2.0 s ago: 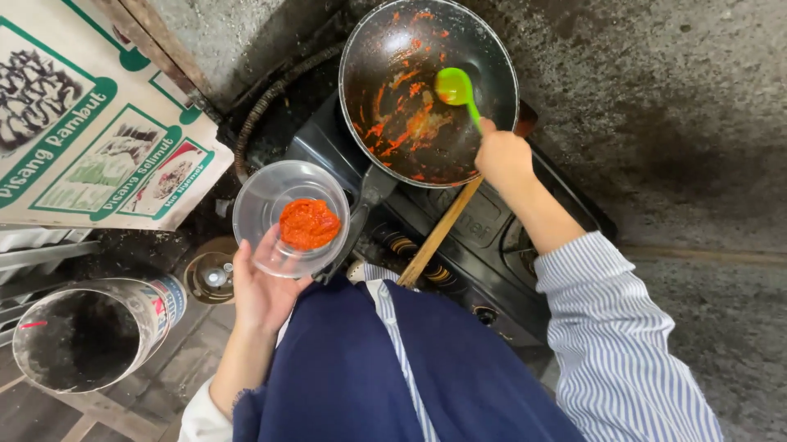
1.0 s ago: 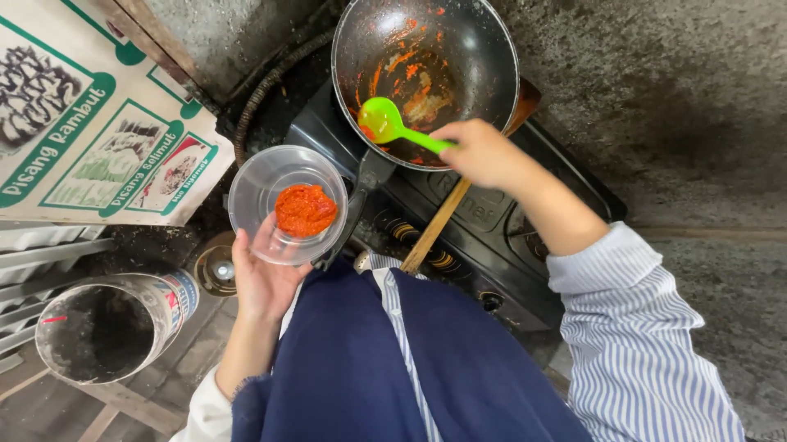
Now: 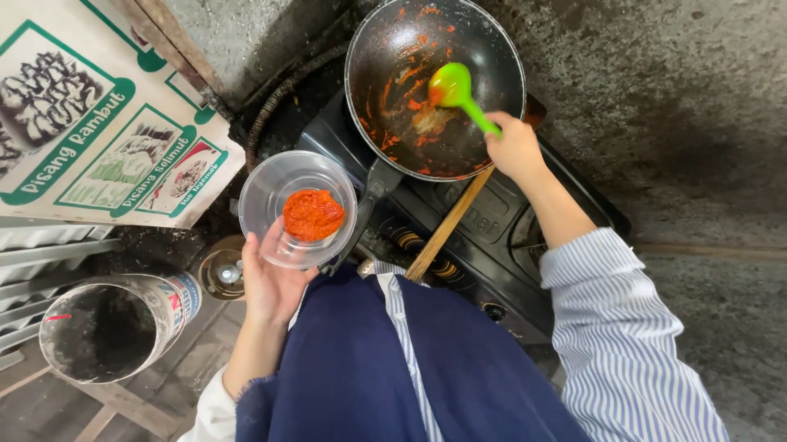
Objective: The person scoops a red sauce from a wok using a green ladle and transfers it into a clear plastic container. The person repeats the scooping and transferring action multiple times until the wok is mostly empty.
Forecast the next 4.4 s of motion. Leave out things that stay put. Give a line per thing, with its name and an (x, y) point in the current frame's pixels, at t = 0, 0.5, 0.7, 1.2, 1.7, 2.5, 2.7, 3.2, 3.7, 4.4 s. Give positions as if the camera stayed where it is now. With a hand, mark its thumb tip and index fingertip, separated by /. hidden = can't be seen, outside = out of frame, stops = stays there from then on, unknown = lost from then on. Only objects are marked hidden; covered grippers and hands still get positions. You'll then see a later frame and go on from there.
green plastic ladle: (465, 99) (409, 140) (437, 107) (402, 136) (396, 134) (406, 161) (407, 161) (423, 154) (456, 112) (411, 126)
clear round plastic container: (298, 210) (298, 207) (298, 208) (299, 210) (318, 186) (362, 149) (366, 148) (373, 144) (369, 136) (287, 203)
left hand: (252, 233)/(288, 218) (253, 232)/(287, 215) (253, 234)/(287, 216) (254, 236)/(287, 218) (271, 215)/(289, 198) (310, 172)/(324, 155) (315, 172)/(328, 154) (323, 164)/(333, 147) (324, 155)/(332, 142) (242, 227)/(275, 217)
right hand: (486, 138)/(482, 121) (442, 179)/(433, 163) (472, 134)/(469, 120) (427, 178)/(418, 159) (451, 205)/(446, 175) (458, 222)/(451, 203) (459, 221)/(453, 202) (465, 217)/(460, 196) (496, 196)/(496, 172) (443, 170)/(440, 155)

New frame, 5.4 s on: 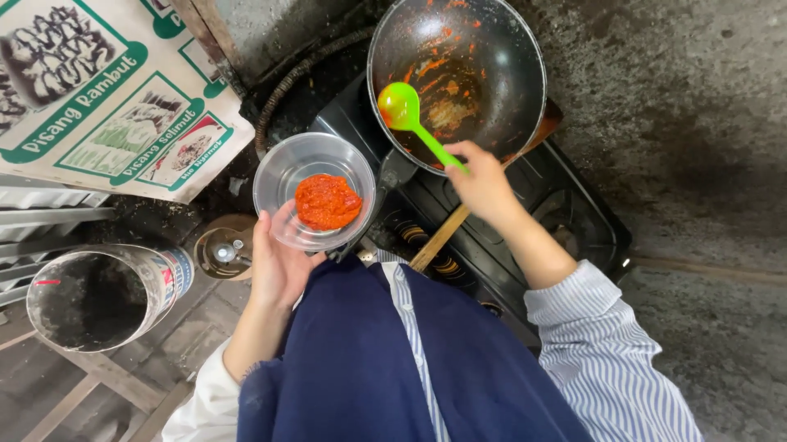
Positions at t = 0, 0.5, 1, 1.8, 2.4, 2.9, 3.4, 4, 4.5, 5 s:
green plastic ladle: (417, 126) (436, 140) (427, 153) (492, 64) (430, 99) (437, 82) (504, 107) (463, 127) (503, 83) (470, 110)
clear round plastic container: (314, 192) (341, 146) (377, 136) (319, 182) (314, 209) (313, 206) stops
left hand: (265, 213)/(298, 203) (291, 170)/(307, 156) (330, 157)/(336, 141) (263, 200)/(292, 187) (259, 224)/(296, 211) (259, 217)/(297, 205) (258, 212)/(297, 202) stops
right hand: (450, 169)/(445, 150) (472, 209)/(471, 186) (465, 216)/(461, 194) (502, 113)/(502, 101) (472, 140)/(463, 122) (479, 124)/(467, 104) (523, 157)/(525, 137) (489, 175)/(489, 155) (508, 144)/(512, 119) (488, 170)/(489, 147)

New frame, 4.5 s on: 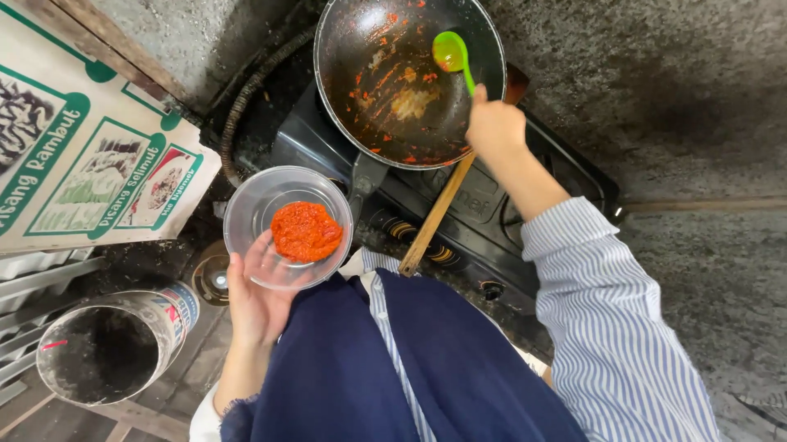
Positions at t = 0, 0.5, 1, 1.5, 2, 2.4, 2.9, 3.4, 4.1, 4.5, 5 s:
green plastic ladle: (461, 64) (433, 98) (417, 132) (429, 69) (397, 57) (422, 17) (376, 65) (396, 74) (400, 132) (378, 171) (373, 171)
clear round plastic container: (288, 227) (288, 228) (288, 227) (289, 229) (290, 231) (293, 234) (286, 233) (286, 235) (287, 233) (300, 194) (323, 172)
left hand: (232, 251)/(271, 229) (231, 252)/(272, 228) (231, 254)/(272, 228) (232, 256)/(271, 230) (231, 257)/(272, 232) (237, 259)/(277, 234) (229, 259)/(269, 232) (229, 263)/(270, 234) (232, 263)/(271, 234) (257, 235)/(267, 211) (281, 216)/(286, 187)
right hand: (477, 125)/(477, 99) (462, 156)/(459, 132) (444, 188)/(439, 154) (450, 130)/(448, 104) (428, 126)/(422, 86) (445, 92)/(439, 49) (427, 130)/(407, 97) (449, 102)/(433, 87) (462, 152)/(447, 141) (447, 223)/(432, 200) (456, 224)/(433, 207)

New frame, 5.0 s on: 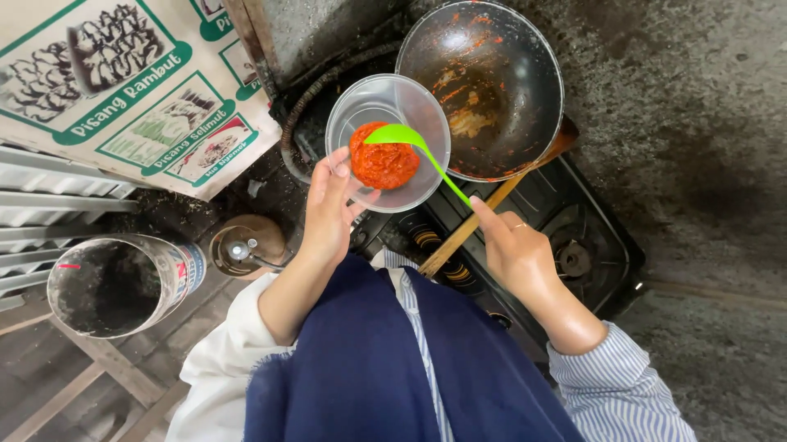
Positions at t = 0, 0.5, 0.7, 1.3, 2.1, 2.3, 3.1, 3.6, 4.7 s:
green plastic ladle: (429, 157) (500, 100) (511, 89) (475, 109) (469, 130) (445, 154) (434, 157) (501, 73) (539, 116)
clear round plastic container: (387, 142) (389, 140) (356, 144) (327, 186) (343, 182) (358, 164) (385, 141) (342, 170) (351, 190)
left hand: (342, 168)/(348, 150) (344, 163)/(349, 147) (307, 166)/(327, 159) (281, 206)/(319, 197) (294, 203)/(320, 194) (317, 187)/(324, 174) (347, 164)/(351, 151) (301, 186)/(323, 173) (310, 204)/(337, 196)
right hand: (493, 226)/(476, 202) (543, 179)/(542, 152) (542, 136)/(537, 118) (508, 152)/(507, 136) (520, 183)/(508, 156) (495, 218)/(488, 192) (488, 221)/(480, 200) (539, 125)/(530, 103) (561, 154)/(560, 142)

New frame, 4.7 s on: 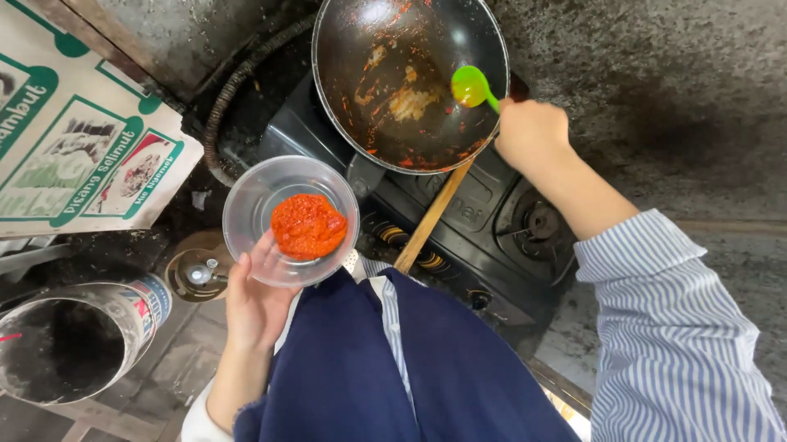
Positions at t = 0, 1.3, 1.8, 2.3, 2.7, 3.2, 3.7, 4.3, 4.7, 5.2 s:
green plastic ladle: (482, 92) (406, 129) (485, 75) (429, 148) (460, 107) (399, 133) (386, 123) (384, 101) (386, 117) (415, 135)
clear round plastic container: (290, 221) (291, 217) (286, 222) (291, 224) (290, 221) (285, 218) (282, 216) (276, 215) (298, 143) (358, 105)
left hand: (245, 254)/(278, 227) (244, 249)/(276, 229) (239, 251)/(273, 231) (242, 252)/(280, 228) (243, 252)/(279, 229) (237, 248)/(278, 223) (236, 249)/(277, 225) (233, 249)/(271, 223) (261, 196)/(270, 171) (319, 157)/(317, 123)
right hand: (511, 132)/(509, 117) (459, 142)/(445, 135) (528, 109)/(517, 102) (468, 169)/(470, 173) (510, 115)/(503, 114) (442, 160)/(433, 148) (430, 158)/(422, 145) (439, 140)/(428, 122) (453, 189)/(445, 167) (470, 208)/(465, 188)

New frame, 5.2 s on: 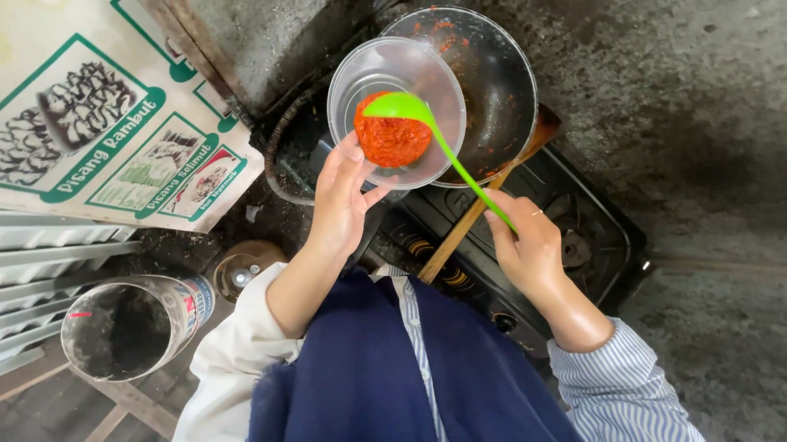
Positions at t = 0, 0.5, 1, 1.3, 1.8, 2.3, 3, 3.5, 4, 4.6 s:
green plastic ladle: (444, 145) (458, 149) (459, 163) (490, 136) (559, 142) (520, 155) (512, 157) (518, 160) (526, 163) (537, 185)
clear round plastic container: (396, 113) (406, 113) (413, 118) (414, 122) (326, 193) (337, 215) (336, 216) (338, 217) (339, 217) (339, 208)
left hand: (359, 149)/(361, 130) (375, 152)/(368, 124) (386, 160)/(373, 127) (387, 163)/(374, 131) (290, 225)/(302, 203) (295, 234)/(328, 215) (293, 239)/(324, 219) (296, 238)/(326, 219) (297, 240)/(324, 223) (301, 229)/(328, 214)
right hand: (491, 213)/(486, 193) (499, 219)/(495, 199) (499, 229)/(495, 210) (525, 224)/(528, 201) (586, 193)/(587, 173) (558, 194)/(552, 181) (549, 191)/(549, 184) (554, 193)/(548, 180) (561, 213)/(555, 191) (548, 245)/(552, 226)

